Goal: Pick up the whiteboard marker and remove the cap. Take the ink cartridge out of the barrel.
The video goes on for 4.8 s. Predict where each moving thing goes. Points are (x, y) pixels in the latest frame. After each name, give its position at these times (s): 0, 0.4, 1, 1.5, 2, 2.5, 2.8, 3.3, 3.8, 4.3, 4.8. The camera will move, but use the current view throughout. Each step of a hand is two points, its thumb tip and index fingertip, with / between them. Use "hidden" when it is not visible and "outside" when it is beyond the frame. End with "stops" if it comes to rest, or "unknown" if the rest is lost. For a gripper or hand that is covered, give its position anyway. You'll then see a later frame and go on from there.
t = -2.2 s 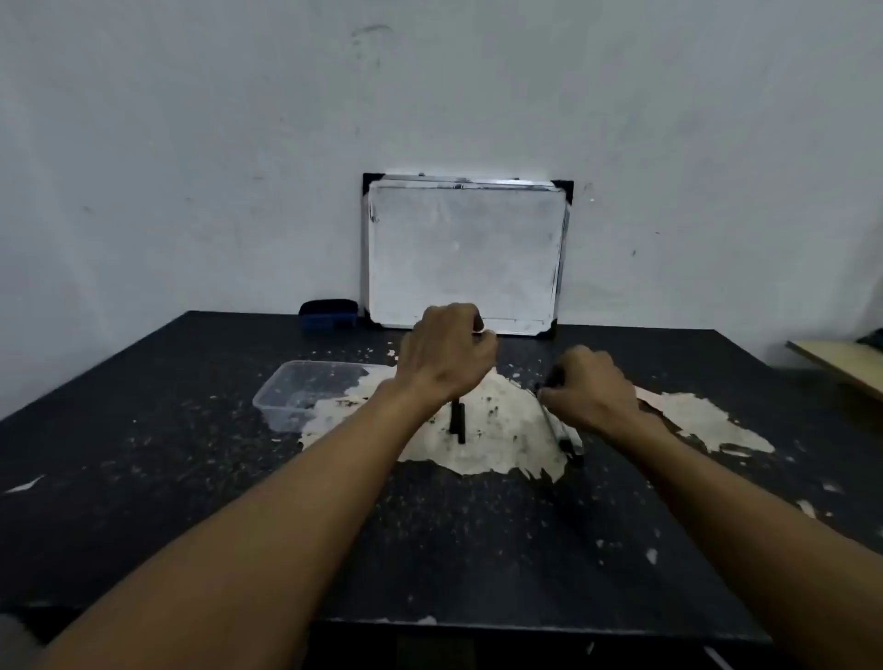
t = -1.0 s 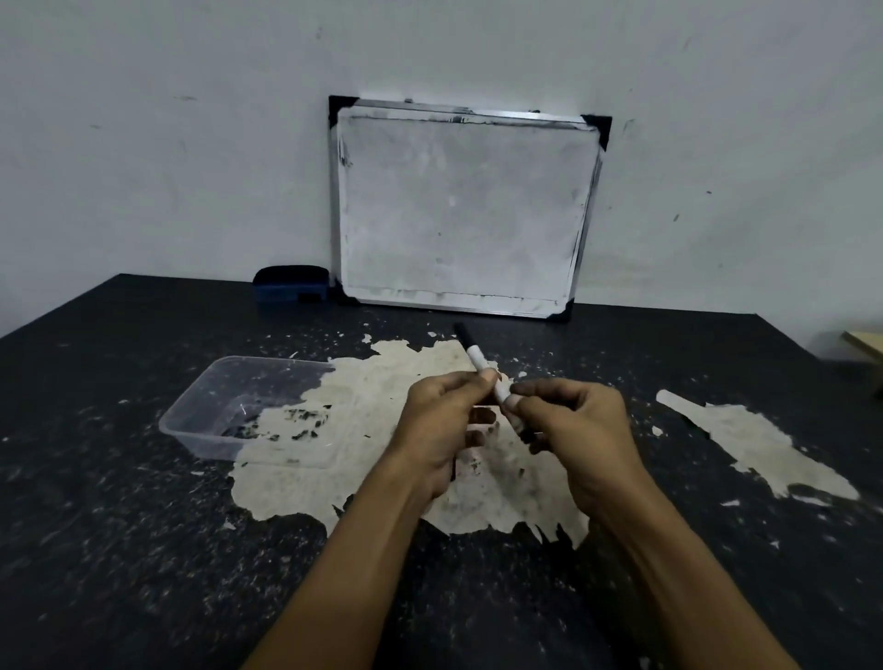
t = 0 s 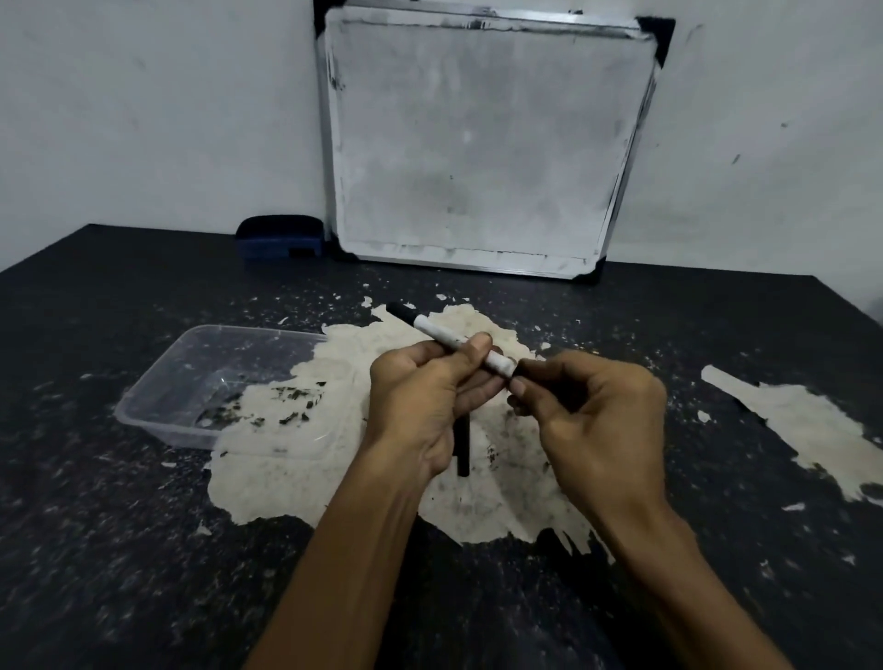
white marker with black cap: (453, 340) (433, 320) (454, 320) (497, 332) (503, 342) (496, 335) (497, 337) (499, 344) (478, 317) (518, 349) (433, 316)
small black end cap: (521, 373) (572, 400) hidden hidden hidden hidden hidden hidden hidden hidden hidden
black ink cartridge: hidden hidden hidden hidden hidden hidden hidden hidden hidden (608, 406) (539, 372)
left hand: (489, 342)/(491, 346) (451, 307)/(456, 317) (474, 313)/(485, 319) (531, 357)/(523, 352) (544, 380)/(521, 366) (529, 372)/(516, 359) (530, 369)/(516, 359) (539, 371)/(520, 366) (530, 339)/(514, 333) (561, 381)/(553, 370) (477, 324)/(472, 331)
right hand: (511, 380)/(509, 367) (571, 400)/(575, 394) (569, 378)/(568, 370) (547, 373)/(502, 392) (535, 380)/(495, 394) (527, 384)/(498, 398) (526, 385)/(496, 395) (524, 383)/(491, 400) (548, 373)/(504, 394) (580, 370)/(504, 374) (521, 401)/(509, 392)

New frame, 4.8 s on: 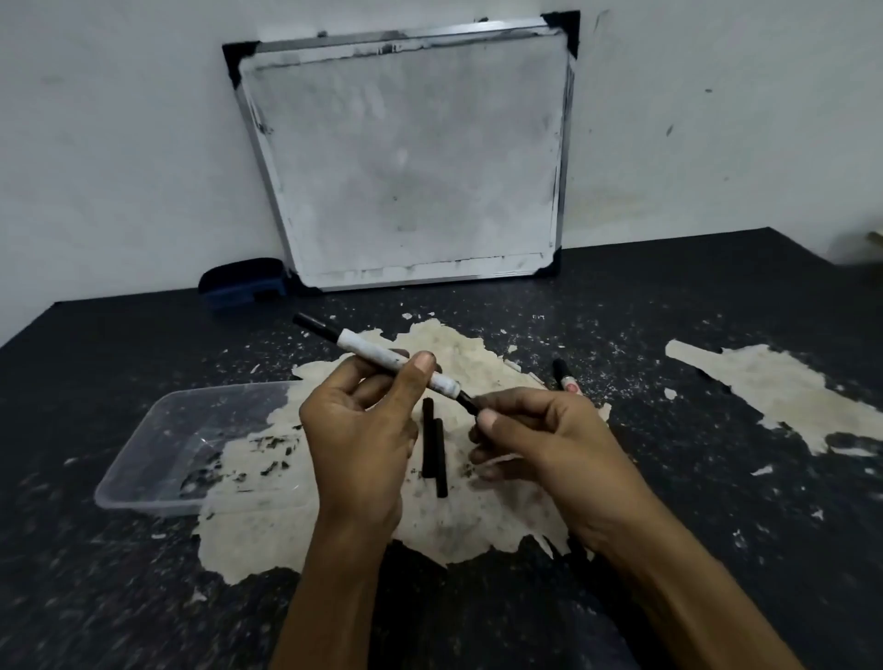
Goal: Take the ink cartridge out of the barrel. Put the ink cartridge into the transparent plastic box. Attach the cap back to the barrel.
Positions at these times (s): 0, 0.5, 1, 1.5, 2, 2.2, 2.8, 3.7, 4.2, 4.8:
white marker with black cap: (378, 355) outside outside hidden outside hidden hidden hidden hidden hidden
small black end cap: hidden (534, 433) (534, 433) hidden hidden hidden hidden hidden (547, 422) (451, 374)
black ink cartridge: (469, 405) (283, 392) (191, 472) (241, 469) stops
black ink cartridge: (440, 459) (440, 459) (440, 459) (440, 459) (429, 459) (431, 458) (415, 345) (378, 325) hidden hidden
left hand: (422, 356)/(418, 363) (115, 367)/(123, 398) outside (125, 396)/(133, 420) (157, 397)/(160, 422) (173, 399)/(181, 422) (289, 345)/(303, 375) (369, 317)/(390, 355) (393, 344)/(413, 372) (409, 355)/(428, 377)
right hand: (479, 419)/(468, 411) (299, 405)/(299, 399) (202, 462)/(213, 450) (405, 393)/(405, 402) (418, 492)/(427, 410) (421, 496)/(428, 413) (437, 320)/(464, 283) (396, 339)/(399, 318) (530, 422)/(546, 404) (445, 391)/(442, 360)

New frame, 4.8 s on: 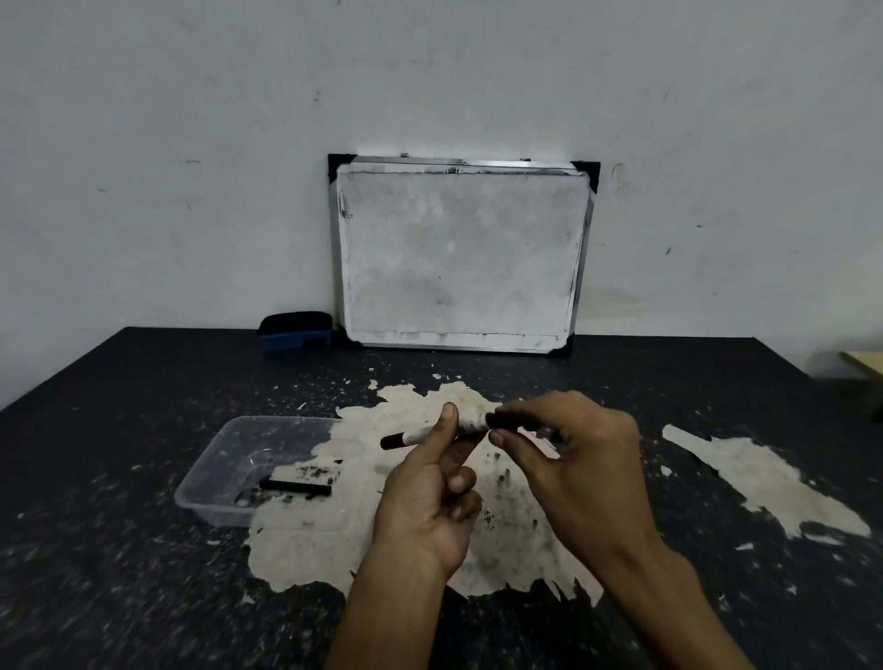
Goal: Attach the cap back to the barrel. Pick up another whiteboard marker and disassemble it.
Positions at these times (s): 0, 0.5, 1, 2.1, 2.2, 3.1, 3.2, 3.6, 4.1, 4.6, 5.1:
white marker with black cap: (432, 432) (437, 413) (524, 444) (596, 481) (582, 463) stops
white marker with red label: hidden hidden (597, 471) (676, 418) (666, 416) (591, 452) (597, 458) (609, 519) (637, 518) (601, 524) (572, 518)
small black end cap: (502, 421) (513, 442) (546, 501) (591, 537) (591, 536) (591, 536) (591, 536) (591, 536) (591, 536) hidden hidden
white end plug: hidden hidden hidden hidden hidden hidden hidden hidden (517, 485) (543, 599) (544, 598)
left hand: (461, 406)/(474, 425) (473, 406)/(471, 417) (544, 438)/(540, 457) (610, 473)/(569, 459) (591, 446)/(551, 432) (571, 421)/(593, 438) (574, 428)/(598, 443) (608, 458)/(580, 507) (512, 457)/(506, 513) (561, 607)/(554, 568) (547, 532)/(544, 492)
right hand: (490, 436)/(492, 411) (486, 459)/(503, 441) (572, 473)/(598, 477) (676, 458)/(671, 462) (680, 449)/(676, 449) (572, 456)/(548, 492) (574, 459)/(563, 496) (597, 507)/(595, 550) (596, 520)/(595, 493) (583, 528)/(562, 479) (554, 531)/(534, 509)

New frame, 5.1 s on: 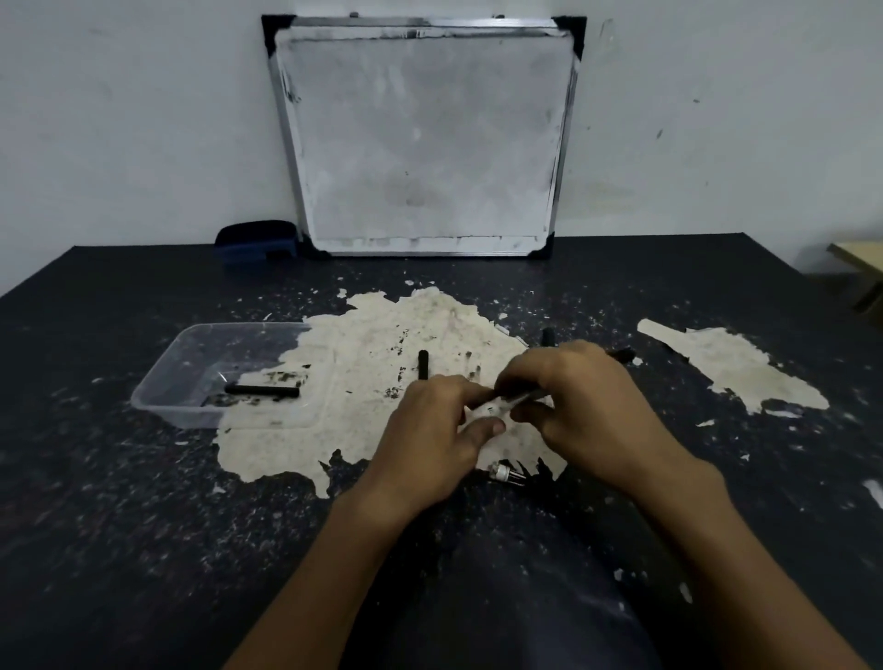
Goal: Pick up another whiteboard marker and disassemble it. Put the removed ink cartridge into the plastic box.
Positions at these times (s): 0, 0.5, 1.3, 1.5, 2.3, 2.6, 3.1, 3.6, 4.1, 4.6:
white marker with red label: (531, 395) (523, 350) (516, 359) (526, 348) (545, 344) (557, 343) (491, 332) (488, 334) (533, 329) (554, 338)
black ink cartridge: (424, 366) (424, 366) (424, 366) (424, 366) (424, 366) (424, 366) (424, 366) (424, 366) (420, 363) (467, 327)
black ink cartridge: hidden hidden hidden hidden (459, 419) (455, 406) (251, 362) (261, 394) (247, 396) (247, 396)
left hand: (509, 414)/(508, 379) (499, 409)/(495, 383) (430, 371)/(444, 381) (430, 371)/(444, 383) (488, 421)/(474, 388) (460, 412)/(458, 393) (236, 375)/(255, 353) (230, 394)/(255, 382) (453, 364)/(410, 374) (459, 342)/(445, 352)
right hand: (518, 413)/(497, 394) (493, 349)/(513, 386) (488, 359)/(508, 398) (487, 357)/(507, 395) (512, 339)/(512, 388) (528, 331)/(518, 370) (470, 314)/(455, 344) (465, 316)/(452, 341) (512, 310)/(505, 332) (551, 317)/(544, 334)

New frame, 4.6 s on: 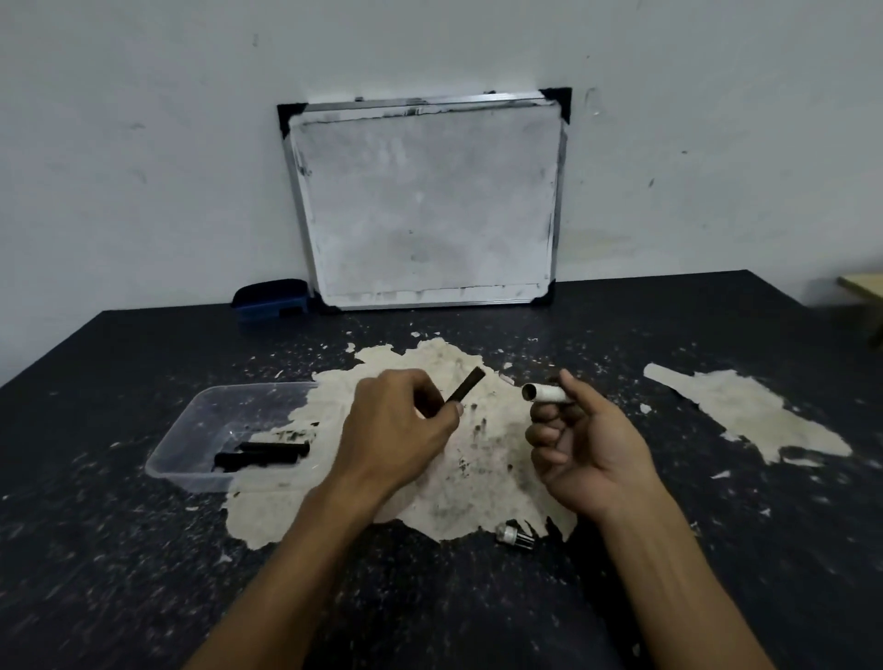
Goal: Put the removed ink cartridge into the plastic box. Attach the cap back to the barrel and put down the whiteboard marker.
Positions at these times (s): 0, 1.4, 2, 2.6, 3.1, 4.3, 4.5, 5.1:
white marker with red label: (552, 394) (589, 379) (578, 384) (580, 389) (565, 394) (580, 382) (574, 375) (586, 407)
black ink cartridge: (465, 385) (579, 340) (574, 366) hidden hidden hidden hidden hidden
white end plug: (515, 536) (515, 536) (515, 536) (513, 512) (526, 385) (523, 413) hidden hidden
left hand: (458, 401)/(445, 411) (564, 372)/(547, 306) (587, 413)/(578, 357) (522, 525)/(520, 499) (531, 393)/(526, 371) (517, 381)/(531, 436) (523, 392)/(546, 443) (457, 384)/(480, 408)
right hand: (548, 372)/(542, 390) (595, 362)/(583, 377) (582, 368)/(558, 376) (587, 371)/(565, 386) (569, 371)/(549, 390) (564, 363)/(541, 395) (559, 358)/(549, 401) (573, 410)/(592, 428)

